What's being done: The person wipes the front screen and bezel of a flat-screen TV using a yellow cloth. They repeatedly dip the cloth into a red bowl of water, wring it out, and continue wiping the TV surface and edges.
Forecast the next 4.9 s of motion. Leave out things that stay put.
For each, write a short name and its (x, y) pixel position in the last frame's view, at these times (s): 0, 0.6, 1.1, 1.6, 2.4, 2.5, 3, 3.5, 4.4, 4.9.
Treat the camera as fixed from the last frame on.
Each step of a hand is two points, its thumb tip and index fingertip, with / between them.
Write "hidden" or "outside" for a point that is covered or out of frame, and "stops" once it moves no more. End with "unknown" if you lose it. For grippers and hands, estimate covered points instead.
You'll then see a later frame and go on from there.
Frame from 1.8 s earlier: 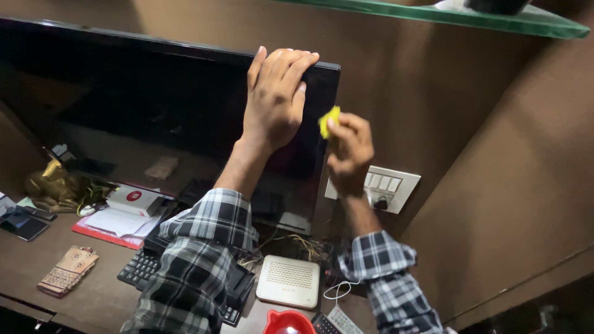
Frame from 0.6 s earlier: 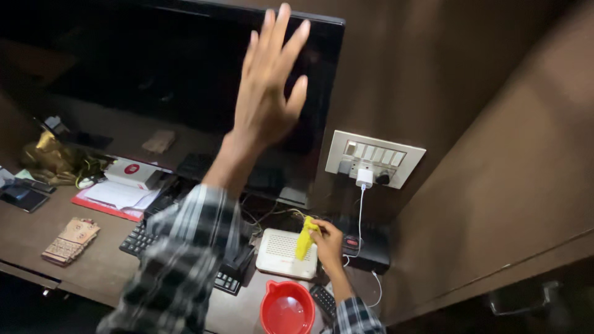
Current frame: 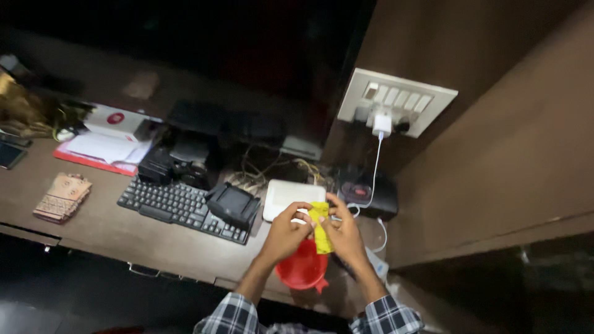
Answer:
yellow cloth: (320, 225) (285, 252) (285, 254) (300, 264) (290, 256) stops
left hand: (312, 223)/(313, 209) (269, 250)/(276, 245) (272, 258)/(278, 248) (289, 264)/(292, 246) (286, 260)/(292, 250) (287, 261)/(292, 251) (287, 263)/(288, 255) (288, 269)/(276, 254) (293, 294)/(280, 249) (293, 289)/(276, 244)
right hand: (321, 220)/(326, 199) (291, 262)/(291, 250) (293, 261)/(293, 251) (303, 275)/(291, 251) (296, 257)/(293, 249) (297, 258)/(294, 250) (297, 261)/(291, 250) (283, 254)/(284, 260) (284, 264)/(288, 266) (283, 256)/(279, 251)

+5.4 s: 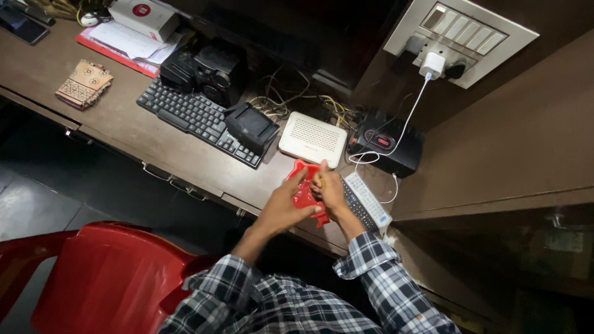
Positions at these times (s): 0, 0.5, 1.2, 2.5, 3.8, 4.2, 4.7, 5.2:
yellow cloth: hidden hidden (317, 182) (288, 154) (261, 162) (244, 112) (156, 41) (108, 16)
left hand: (317, 209)/(303, 168) (323, 203)/(304, 169) (298, 183)/(301, 173) (282, 163)/(279, 157) (268, 161)/(270, 142) (236, 115)/(244, 101) (147, 43)/(161, 32) (105, 24)/(115, 9)
right hand: (324, 162)/(317, 187) (300, 175)/(303, 189) (312, 189)/(304, 177) (312, 178)/(320, 167) (258, 183)/(270, 151) (233, 123)/(260, 100) (147, 50)/(176, 28) (95, 34)/(116, 4)

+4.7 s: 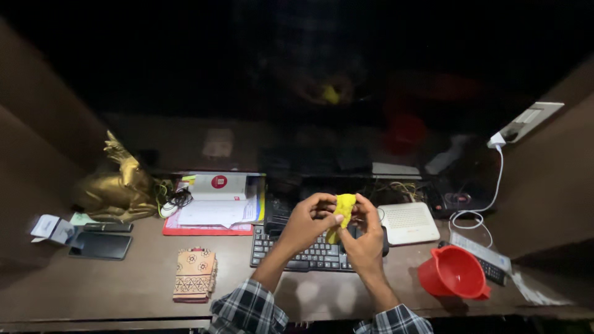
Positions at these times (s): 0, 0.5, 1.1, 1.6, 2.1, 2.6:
yellow cloth: (343, 212) (301, 209) (215, 157) (274, 23) outside (302, 51)
left hand: (340, 217)/(337, 202) (299, 216)/(295, 199) (210, 164)/(210, 159) (58, 73)/(41, 54) (72, 66)/(76, 56) (78, 79)/(62, 58)
right hand: (338, 222)/(357, 195) (298, 229)/(311, 198) (210, 173)/(213, 138) (267, 45)/(277, 10) (91, 22)/outside (295, 60)/(303, 46)

